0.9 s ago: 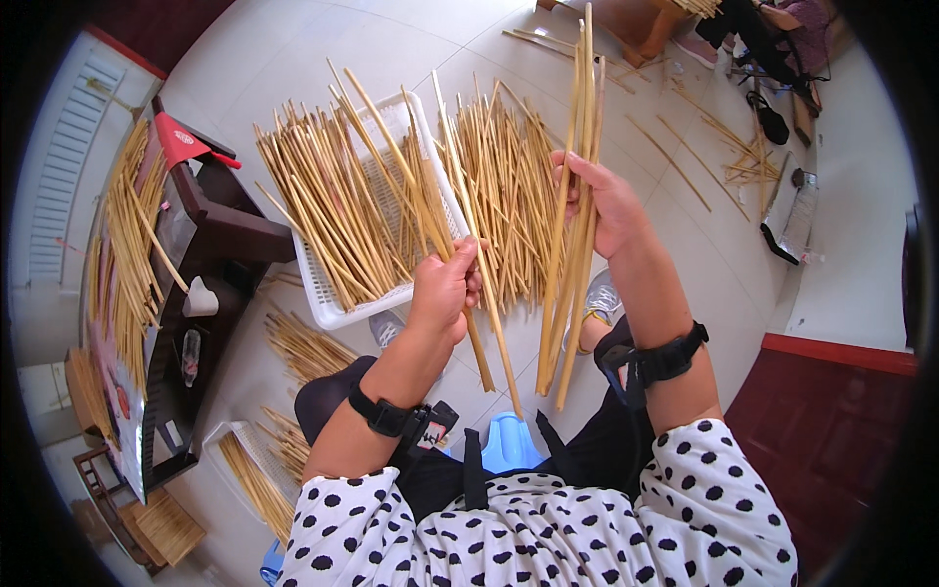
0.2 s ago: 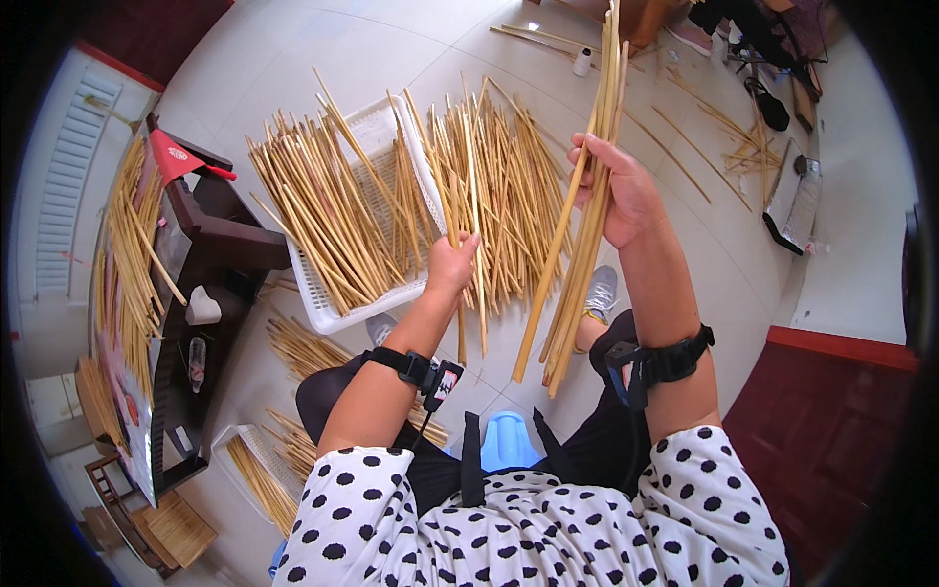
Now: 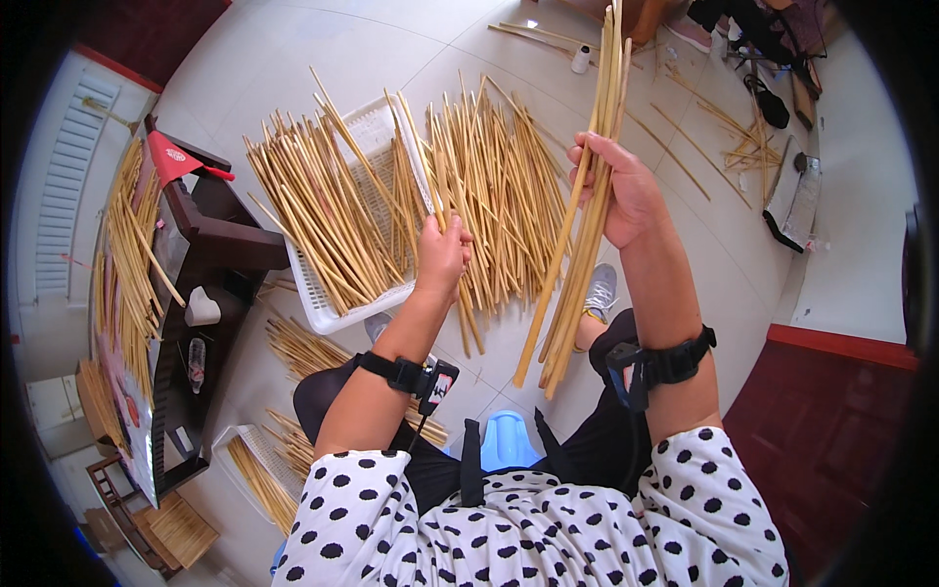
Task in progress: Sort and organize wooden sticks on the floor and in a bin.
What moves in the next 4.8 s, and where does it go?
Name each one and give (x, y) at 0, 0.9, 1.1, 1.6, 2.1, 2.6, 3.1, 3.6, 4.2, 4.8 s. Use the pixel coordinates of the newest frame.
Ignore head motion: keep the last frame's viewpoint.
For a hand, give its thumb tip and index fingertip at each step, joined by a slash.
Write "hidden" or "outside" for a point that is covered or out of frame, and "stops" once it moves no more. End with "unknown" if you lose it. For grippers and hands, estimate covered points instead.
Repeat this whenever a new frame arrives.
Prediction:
large bundle of wooden sticks: (593, 205) (528, 217) (528, 222) (531, 202) (506, 199) (481, 223) (471, 228) (464, 234) (438, 241) (404, 237)
single wooden stick: hidden hidden hidden hidden hidden hidden hidden hidden (503, 201) (507, 232)
left hand: (460, 217)/(459, 218) (453, 242)/(499, 251) (453, 245)/(503, 260) (439, 230)/(459, 235) (523, 271)/(507, 246) (476, 259)/(485, 246) (490, 259)/(487, 251) (477, 254)/(482, 244) (458, 248)/(466, 252) (425, 235)/(435, 236)
right hand: (590, 136)/(579, 142) (505, 168)/(504, 183) (511, 164)/(503, 178) (512, 166)/(529, 195) (491, 182)/(489, 192) (492, 190)/(482, 201) (482, 190)/(478, 200) (481, 194)/(468, 199) (490, 192)/(475, 194) (492, 216)/(495, 204)

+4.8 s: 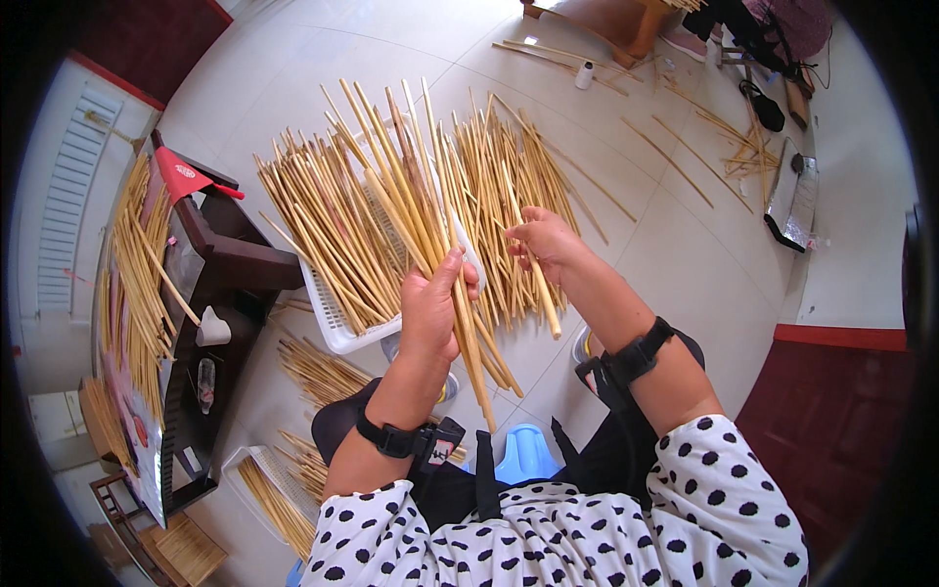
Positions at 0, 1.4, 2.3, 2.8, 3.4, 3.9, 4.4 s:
large bundle of wooden sticks: (433, 252) (463, 241) (412, 254) (411, 257) (447, 245) (444, 258) (454, 279)
pair of wooden sticks: hidden (491, 219) (498, 235) (518, 249) hidden hidden hidden
left hand: (454, 250)/(462, 251) (488, 265)/(490, 258) (446, 253)/(455, 254) (436, 253)/(441, 258) (472, 265)/(488, 269) (462, 260)/(483, 249) (463, 264)/(485, 270)
right hand: (512, 231)/(514, 219) (479, 213)/(477, 215) (490, 217)/(484, 223) (510, 238)/(501, 236) (457, 233)/(446, 249) (476, 216)/(463, 226) (490, 215)/(481, 222)

